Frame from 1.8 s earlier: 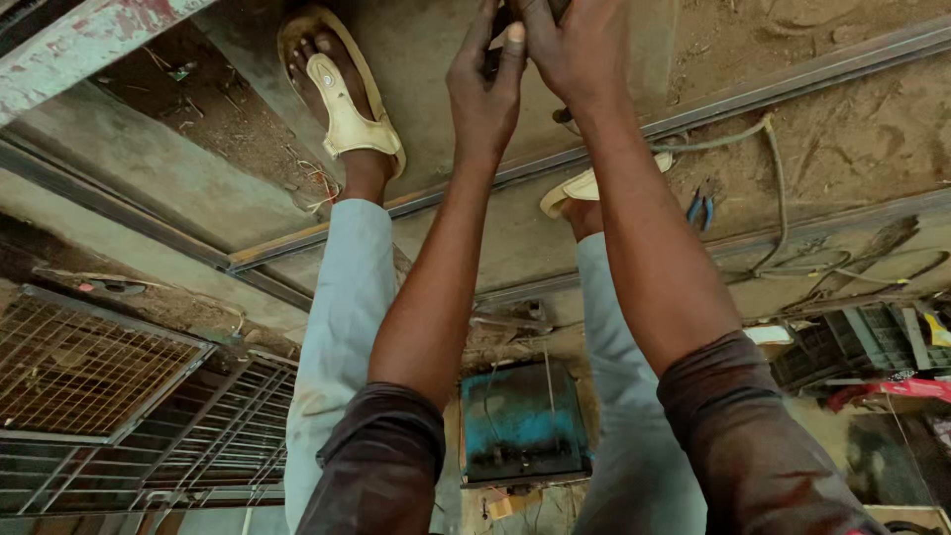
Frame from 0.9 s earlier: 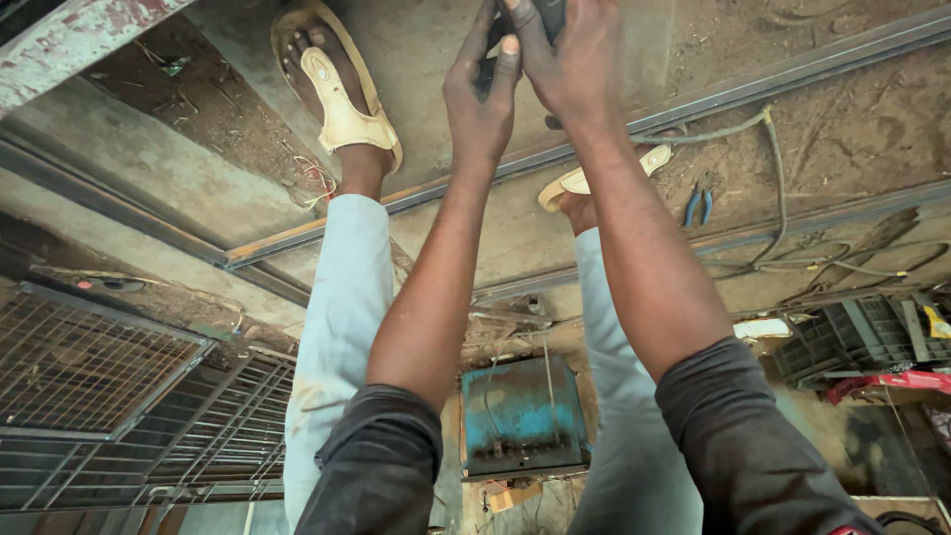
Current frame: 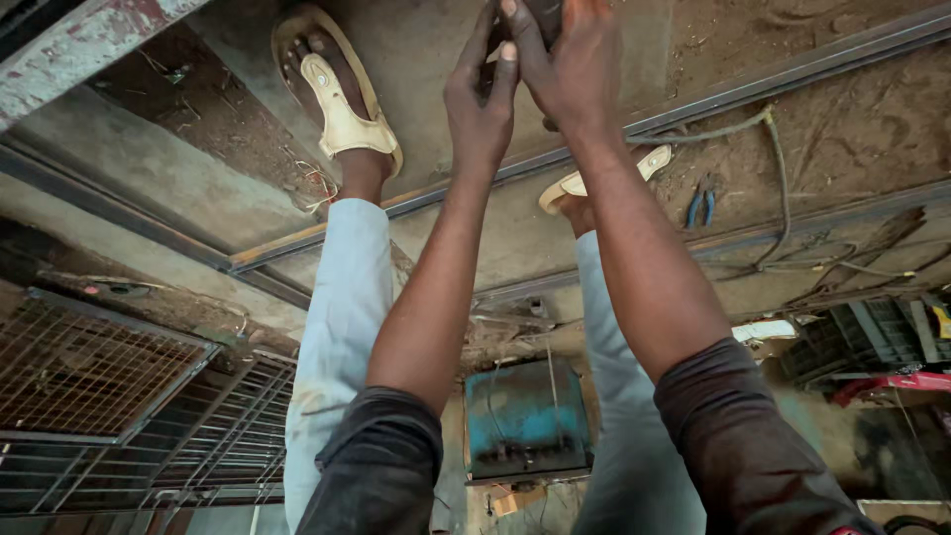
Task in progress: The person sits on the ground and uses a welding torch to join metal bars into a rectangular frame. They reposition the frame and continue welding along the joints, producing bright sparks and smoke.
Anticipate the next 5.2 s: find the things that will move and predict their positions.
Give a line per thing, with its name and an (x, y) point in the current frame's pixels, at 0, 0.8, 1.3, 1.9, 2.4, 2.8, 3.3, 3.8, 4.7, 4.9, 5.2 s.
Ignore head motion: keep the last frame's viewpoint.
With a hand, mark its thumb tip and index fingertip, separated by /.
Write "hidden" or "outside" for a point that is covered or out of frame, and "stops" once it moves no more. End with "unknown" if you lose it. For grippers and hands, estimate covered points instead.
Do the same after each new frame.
black welding torch (electrode holder) with cable: (544, 19) (545, 18) (545, 18) (545, 13) (547, 8) (551, 1) stops
small dark metal piece: (487, 74) (489, 75) (489, 73) (489, 71) (487, 63) (487, 58) stops
left hand: (513, 45)/outside (516, 50)/(490, 3) (514, 52)/(490, 8) (514, 47)/(487, 0) (513, 35)/outside stops
right hand: outside (510, 11)/(547, 8) (509, 10)/(541, 17) outside outside outside outside outside outside outside outside

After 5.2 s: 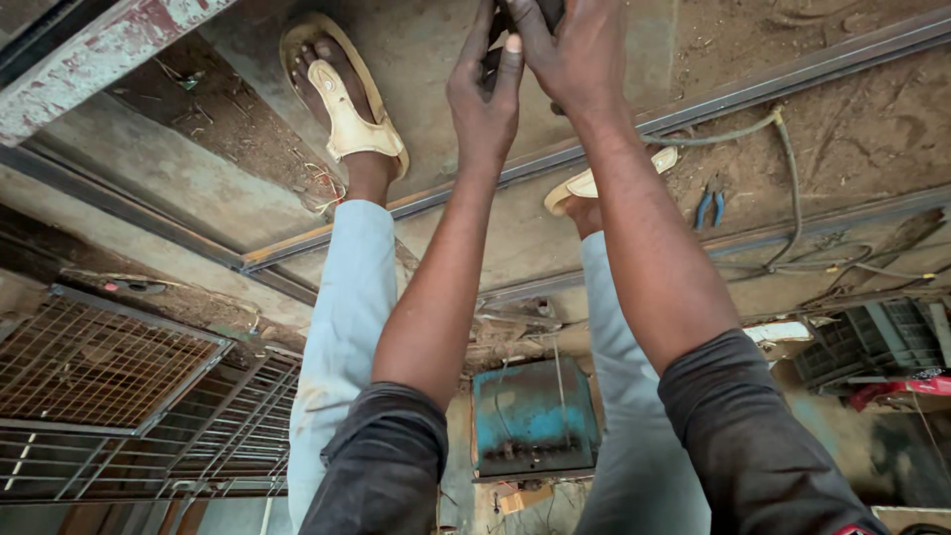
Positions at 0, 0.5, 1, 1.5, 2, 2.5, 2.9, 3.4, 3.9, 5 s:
black welding torch (electrode holder) with cable: (550, 12) (549, 12) (545, 22) (548, 24) (547, 21) (543, 24) (549, 27) (546, 30) stops
small dark metal piece: (492, 62) (491, 63) (494, 77) stops
left hand: (516, 41)/outside (515, 40)/outside (517, 59)/(493, 14) (521, 54)/(494, 9) (520, 58)/(495, 13) (516, 62)/(491, 17) (521, 61)/(498, 16) (521, 59)/(498, 16) (516, 63)/(495, 16) (513, 65)/(489, 20)
right hand: outside outside (509, 11)/(539, 2) (512, 8)/(542, 4) (514, 9)/(542, 11) (512, 17)/outside (514, 12)/(546, 9) (519, 19)/(538, 5) (508, 16)/(540, 4) (506, 21)/(540, 10)

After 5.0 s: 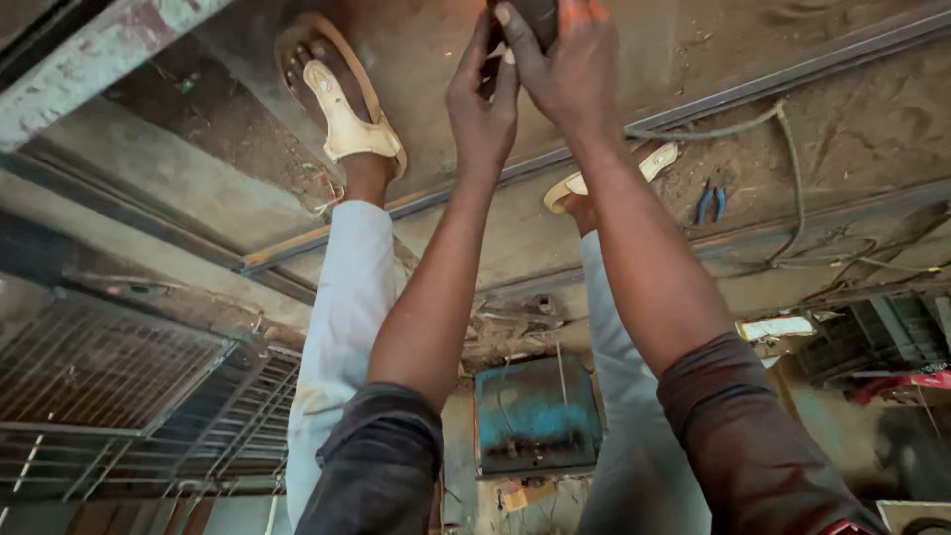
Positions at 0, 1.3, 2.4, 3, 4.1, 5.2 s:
black welding torch (electrode holder) with cable: (539, 22) (554, 2) hidden (546, 5) hidden (550, 10)
small dark metal piece: (490, 73) (490, 54) hidden (506, 44) hidden (509, 36)
left hand: (512, 58)/(487, 12) (515, 34)/outside (557, 82)/(491, 34) (524, 57)/(492, 9) (529, 53)/(490, 1) (532, 50)/outside
right hand: (504, 13)/(538, 1) outside outside outside (525, 3)/(548, 5) outside

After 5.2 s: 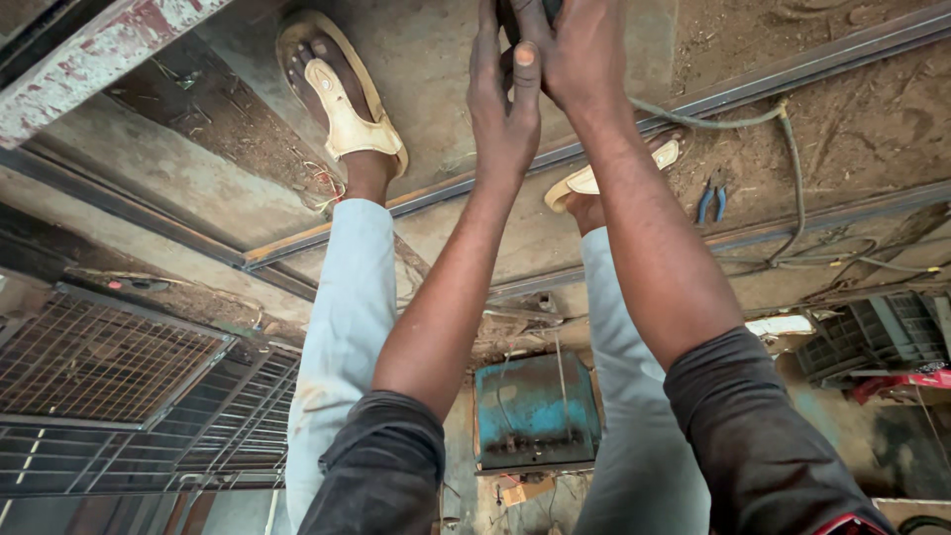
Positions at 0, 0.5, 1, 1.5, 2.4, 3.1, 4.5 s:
small dark metal piece: (507, 37) (504, 46) (507, 57) (510, 60) (511, 57) hidden hidden
left hand: (529, 51)/(487, 0) (527, 72)/(489, 17) (526, 72)/(492, 19) (531, 78)/(497, 24) (531, 77)/(495, 21) stops
right hand: outside outside (515, 16)/(540, 26) (515, 9)/(541, 22) (520, 16)/(544, 20) (524, 8)/(542, 18) (515, 25)/(540, 21)

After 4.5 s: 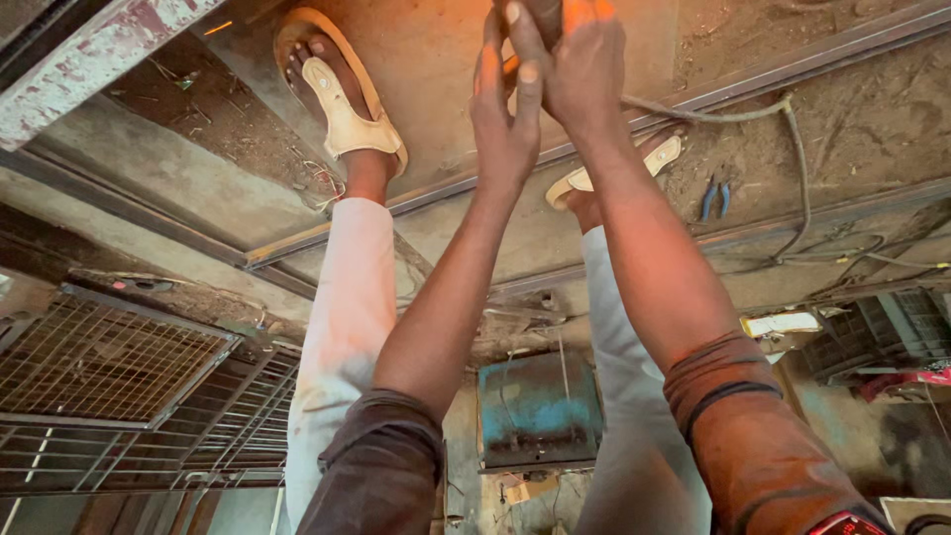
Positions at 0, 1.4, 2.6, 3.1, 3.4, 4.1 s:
black welding torch (electrode holder) with cable: (545, 21) (537, 16) (544, 6) (546, 5) (569, 57) (577, 51)
small dark metal piece: hidden (500, 45) (502, 30) (503, 27) (498, 20) (506, 31)
left hand: (531, 69)/(492, 14) (519, 62)/(483, 8) (522, 46)/outside (524, 42)/outside (531, 50)/outside (551, 83)/(478, 25)
right hand: (511, 24)/(537, 20) outside outside outside outside outside/(547, 12)

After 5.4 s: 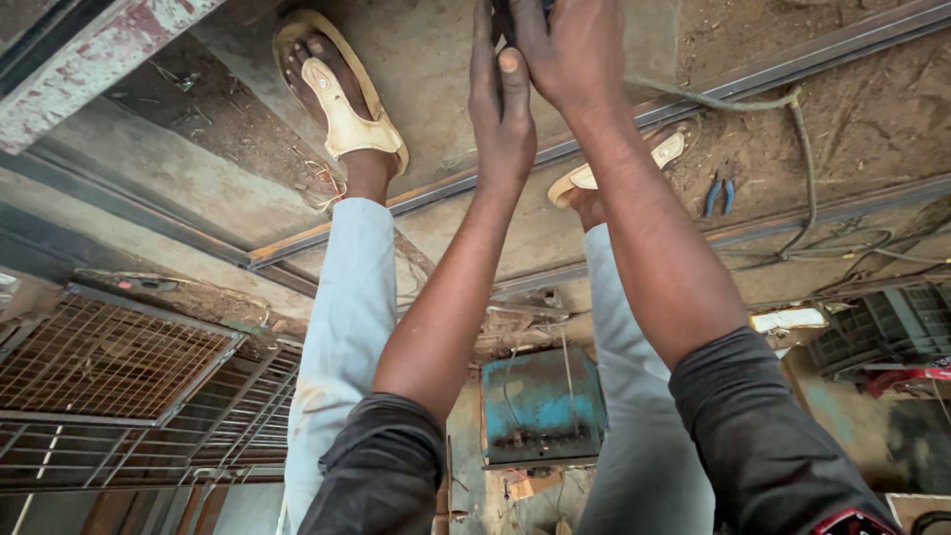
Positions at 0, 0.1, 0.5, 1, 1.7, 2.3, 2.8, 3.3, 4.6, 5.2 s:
black welding torch (electrode holder) with cable: (545, 7) (548, 6) (545, 9) (540, 14) (540, 29) (548, 31) (549, 27) hidden (546, 25) (545, 32)
small dark metal piece: (501, 22) (504, 21) (502, 26) (499, 33) (500, 46) (508, 43) (508, 40) hidden (502, 37) (502, 47)
left hand: (513, 54)/(483, 2) (513, 52)/(483, 3) (515, 55)/(484, 14) (514, 65)/(484, 16) (512, 85)/(485, 30) (519, 74)/(492, 28) (518, 74)/(490, 20) (519, 71)/(493, 21) (519, 73)/(488, 20) (517, 81)/(490, 27)
right hand: outside outside outside outside (508, 10)/(527, 21) (516, 7)/(538, 17) (515, 3)/(538, 9) (527, 17)/(543, 23) (514, 2)/(534, 15) (507, 18)/(538, 8)

